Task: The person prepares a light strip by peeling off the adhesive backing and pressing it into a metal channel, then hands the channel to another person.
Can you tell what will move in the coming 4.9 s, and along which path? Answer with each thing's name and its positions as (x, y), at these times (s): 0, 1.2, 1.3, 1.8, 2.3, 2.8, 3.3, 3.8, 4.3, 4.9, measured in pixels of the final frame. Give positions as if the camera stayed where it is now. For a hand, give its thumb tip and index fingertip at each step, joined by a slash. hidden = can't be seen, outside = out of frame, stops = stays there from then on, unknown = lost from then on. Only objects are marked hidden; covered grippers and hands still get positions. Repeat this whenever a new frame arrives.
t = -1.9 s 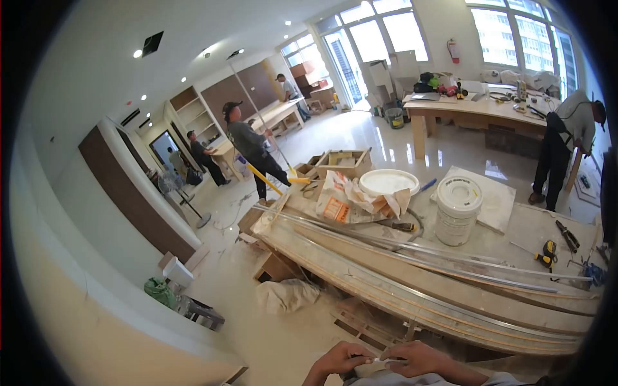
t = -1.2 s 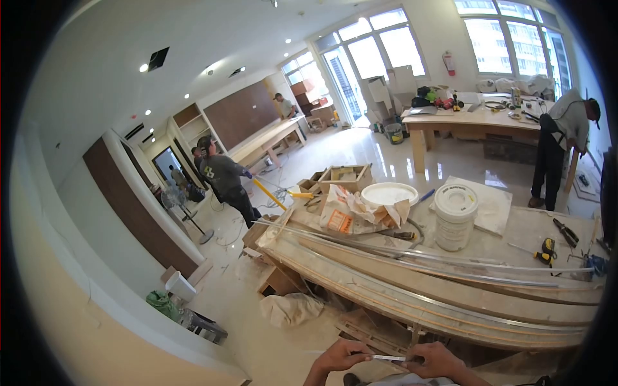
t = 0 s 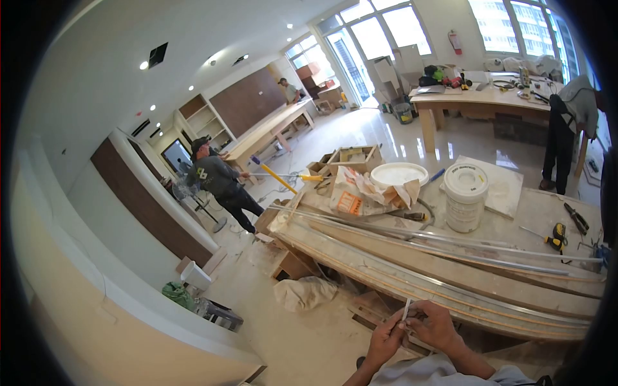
right hand: (410, 319)/(414, 306) (410, 319)/(412, 311) (410, 319)/(411, 311) (407, 317)/(410, 307) (406, 320)/(408, 310) (405, 321)/(405, 311) (407, 323)/(406, 312) (408, 321)/(406, 312) (404, 324)/(403, 318) (404, 324)/(402, 318)

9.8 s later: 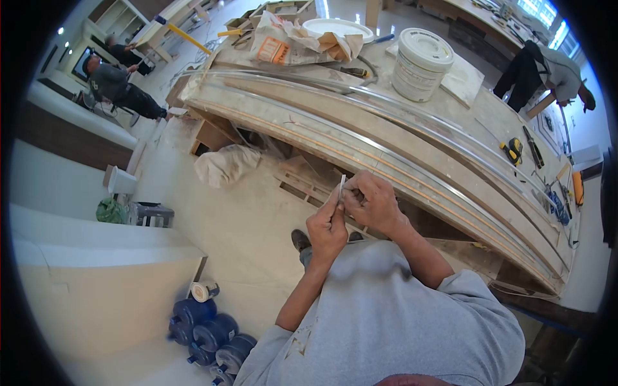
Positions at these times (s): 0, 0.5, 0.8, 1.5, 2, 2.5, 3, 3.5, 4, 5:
white LED light strip: (341, 192) (338, 190) (340, 191) (337, 191) (307, 200) (293, 201) (281, 209) (314, 204) (362, 200) (358, 182)
thin adhesive backing film: hidden hidden (347, 192) (349, 198) (361, 190) (393, 159) hidden hidden hidden hidden
left hand: (339, 201)/(337, 182) (339, 198)/(338, 183) (339, 201)/(334, 178) (333, 194)/(335, 177) (299, 181)/(309, 184) (288, 199)/(297, 204) (278, 212)/(287, 214) (310, 204)/(316, 206) (350, 209)/(352, 212) (352, 197)/(355, 195)
right hand: (347, 190)/(351, 186) (348, 199)/(352, 190) (351, 196)/(358, 188) (359, 197)/(361, 193) (374, 186)/(378, 180) (383, 155)/(389, 158) (392, 131)/(400, 129) (376, 149)/(386, 139) (374, 174)/(379, 181) (359, 179)/(349, 177)

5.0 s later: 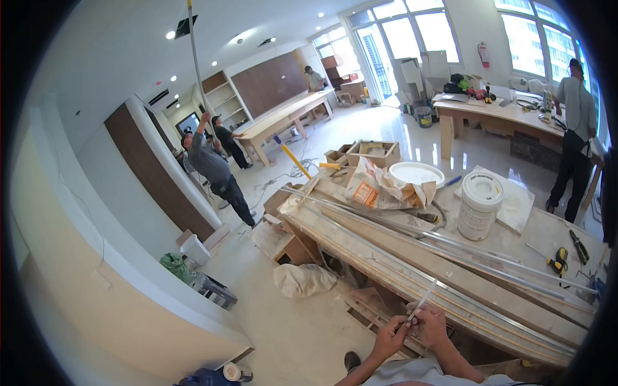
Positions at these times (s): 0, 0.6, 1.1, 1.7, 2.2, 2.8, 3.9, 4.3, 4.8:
right hand: (417, 307)/(410, 306) (412, 319)/(404, 313) (413, 318)/(402, 312) (416, 314)/(406, 308) (409, 322)/(399, 315) (408, 323)/(399, 317) (416, 309)/(409, 305) (421, 302)/(413, 300) (413, 316)/(404, 313)

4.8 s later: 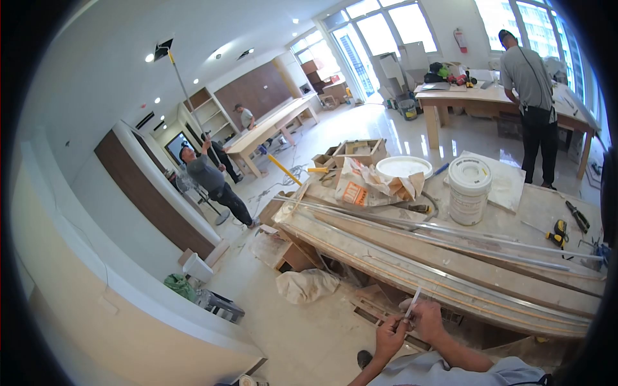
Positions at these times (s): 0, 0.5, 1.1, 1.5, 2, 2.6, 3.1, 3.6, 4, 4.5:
right hand: (413, 307)/(403, 305) (416, 305)/(406, 302) (418, 303)/(409, 302) (416, 306)/(406, 306) (417, 304)/(407, 304) (413, 302)/(402, 296) (410, 311)/(397, 290) stops

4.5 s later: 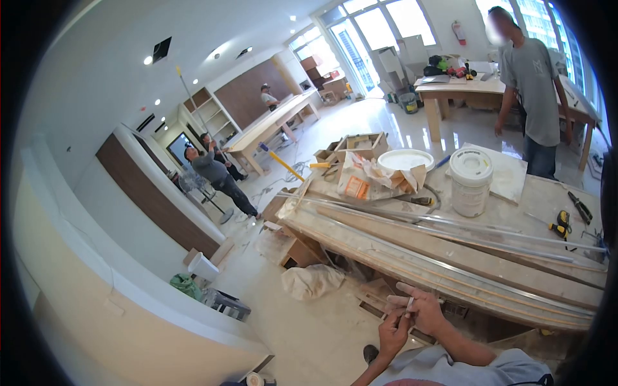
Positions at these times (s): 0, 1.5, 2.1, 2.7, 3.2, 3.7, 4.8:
white LED light strip: (408, 307) (396, 301) (407, 304) (414, 310) (415, 311) (385, 310) (397, 293)
left hand: (407, 312)/(409, 309) (397, 301)/(402, 299) (404, 312)/(409, 294) (411, 316)/(416, 301) (413, 317)/(418, 305) (377, 263)/(384, 264) unknown
right hand: (412, 307)/(400, 285) (411, 305)/(402, 304) (411, 308)/(412, 288) (418, 312)/(418, 302) (420, 312)/(425, 306) (384, 329)/(379, 331) unknown

